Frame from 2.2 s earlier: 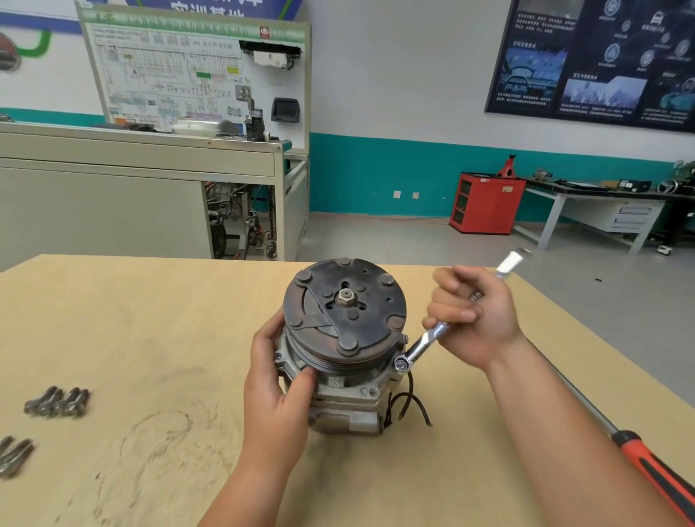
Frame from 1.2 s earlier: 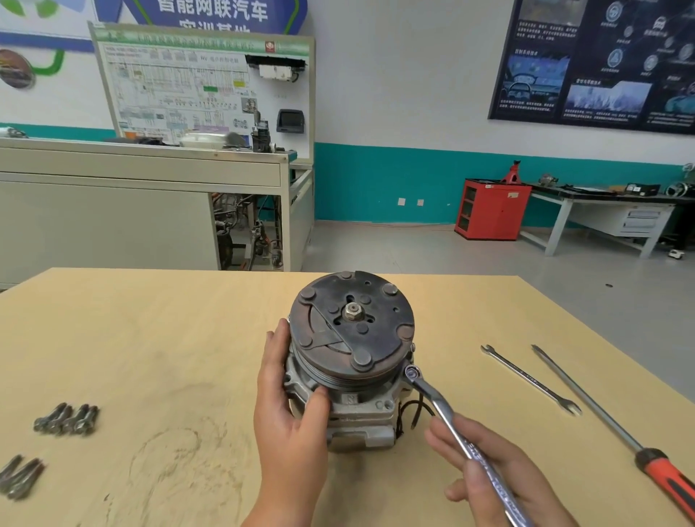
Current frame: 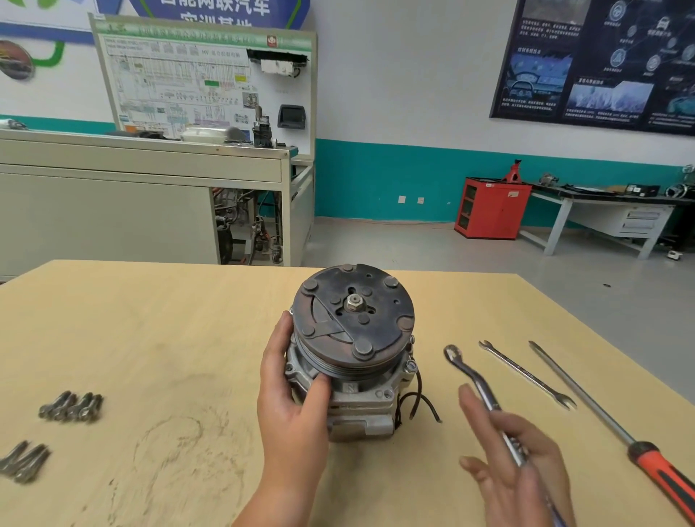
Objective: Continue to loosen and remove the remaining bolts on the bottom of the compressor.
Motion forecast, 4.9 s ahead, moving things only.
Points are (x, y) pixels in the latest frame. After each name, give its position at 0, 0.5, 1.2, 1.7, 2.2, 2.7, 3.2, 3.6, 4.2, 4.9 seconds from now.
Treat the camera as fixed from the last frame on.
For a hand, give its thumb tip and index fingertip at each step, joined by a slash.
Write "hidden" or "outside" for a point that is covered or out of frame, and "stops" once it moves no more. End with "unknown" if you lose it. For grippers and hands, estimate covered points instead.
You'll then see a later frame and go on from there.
long chrome offset ring wrench: (513, 446) (484, 457) (540, 386) (461, 314) (530, 332) (510, 329) (461, 301) (533, 438) (532, 450) (452, 305)
right hand: (470, 464)/(472, 426) (472, 449)/(440, 445) (527, 349)/(489, 376) (453, 292)/(430, 306) (535, 310)/(483, 325) (500, 307)/(459, 338) (458, 271)/(456, 293) (521, 424)/(503, 404) (498, 394)/(458, 403) (456, 267)/(442, 294)

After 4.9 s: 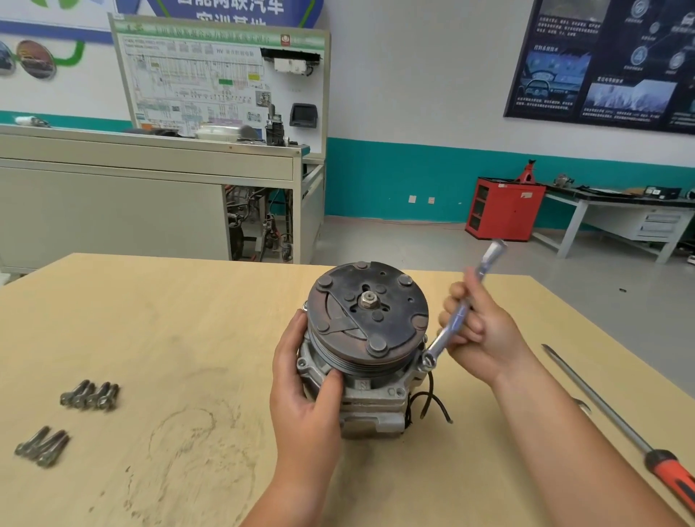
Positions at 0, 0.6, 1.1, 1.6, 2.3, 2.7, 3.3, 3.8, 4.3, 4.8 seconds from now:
long chrome offset ring wrench: (465, 305) (556, 362) (552, 372) (478, 292) (471, 472) (478, 474) (538, 442) (436, 297) (578, 424) (497, 461)
right hand: (469, 267)/(455, 294) (601, 324)/(511, 352) (524, 321)/(501, 353) (477, 264)/(464, 281) (441, 467)/(447, 482) (413, 514)/(415, 462) (539, 416)/(495, 427) (435, 262)/(405, 286) (516, 399)/(557, 391) (464, 446)/(460, 440)

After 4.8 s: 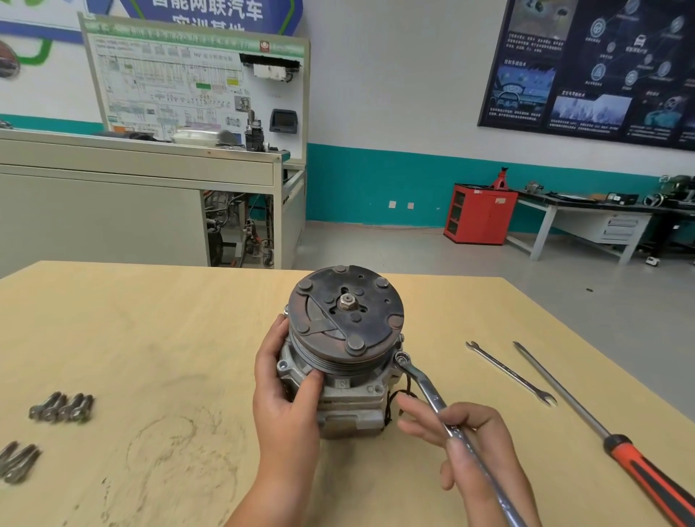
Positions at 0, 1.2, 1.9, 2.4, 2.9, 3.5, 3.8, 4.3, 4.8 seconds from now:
long chrome offset ring wrench: (467, 448) (399, 290) (554, 434) (480, 435) (490, 424) (452, 293) (562, 378) (472, 436) (490, 438)
right hand: (437, 436)/(434, 431) (382, 258)/(374, 284) (562, 392)/(496, 375) (471, 451)/(451, 422) (471, 409)/(448, 413) (451, 261)/(441, 276) (547, 360)/(532, 371) (455, 467)/(445, 439) (429, 418)/(427, 446)

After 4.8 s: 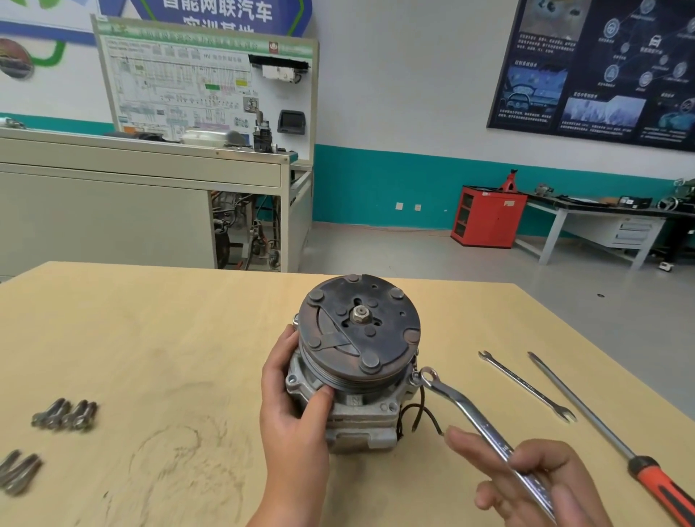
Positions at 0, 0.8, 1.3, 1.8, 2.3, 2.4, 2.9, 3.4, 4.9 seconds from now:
long chrome offset ring wrench: (519, 471) (451, 314) (558, 359) (523, 467) (544, 462) (562, 418) (425, 306) (499, 312) (519, 363)
right hand: (450, 445)/(448, 476) (438, 292)/(424, 301) (538, 345)/(519, 339) (496, 462)/(467, 420) (499, 432)/(471, 416) (513, 389)/(479, 389) (418, 289)/(394, 299) (492, 301)/(483, 307) (506, 347)/(489, 342)

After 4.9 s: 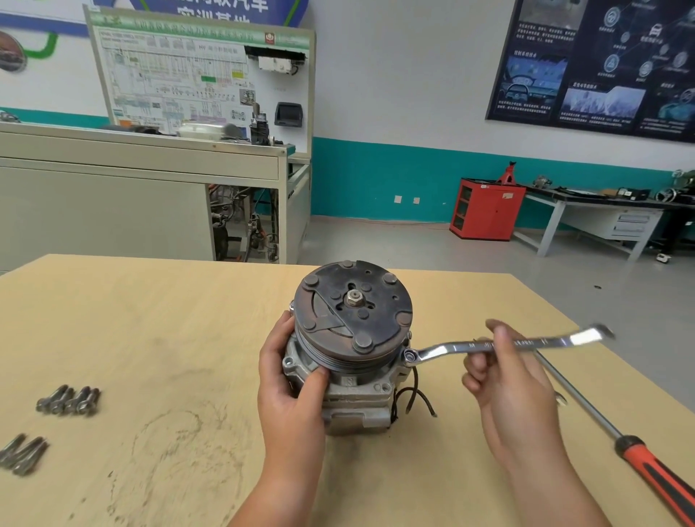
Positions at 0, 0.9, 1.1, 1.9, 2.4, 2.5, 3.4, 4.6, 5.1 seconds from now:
long chrome offset ring wrench: (508, 344) (553, 371) (547, 421) (456, 435) (468, 440) (467, 442) (486, 279) (450, 433) (549, 421)
right hand: (496, 330)/(480, 325) (536, 346)/(525, 350) (545, 391)/(527, 379) (407, 476)/(392, 412) (425, 495)/(417, 413) (421, 510)/(417, 412) (479, 265)/(466, 268) (410, 396)/(414, 443) (508, 405)/(499, 459)

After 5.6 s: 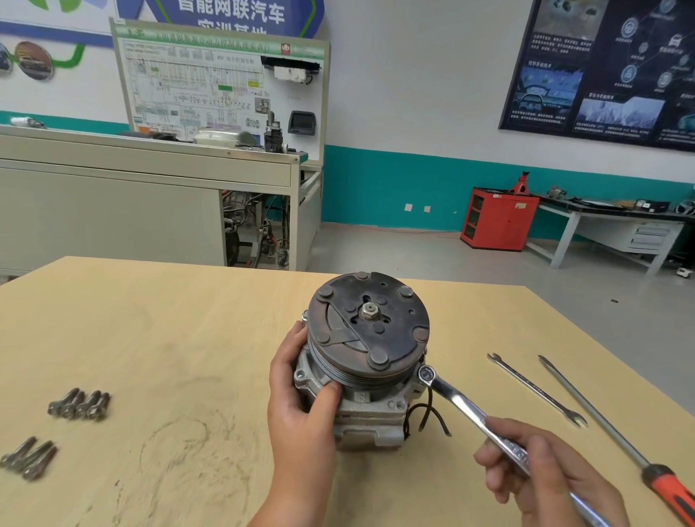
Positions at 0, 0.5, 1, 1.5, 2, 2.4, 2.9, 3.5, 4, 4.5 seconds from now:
long chrome offset ring wrench: (520, 457) (538, 362) (444, 303) (534, 352) (517, 454) (522, 458) (487, 463) (463, 293) (566, 479) (505, 474)
right hand: (525, 430)/(481, 425) (516, 331)/(501, 364) (432, 281)/(411, 295) (528, 338)/(512, 341) (468, 442)/(469, 446) (472, 462)/(470, 466) (436, 468)/outside (455, 274)/(440, 286) (522, 452)/(534, 458) (458, 471)/(457, 440)

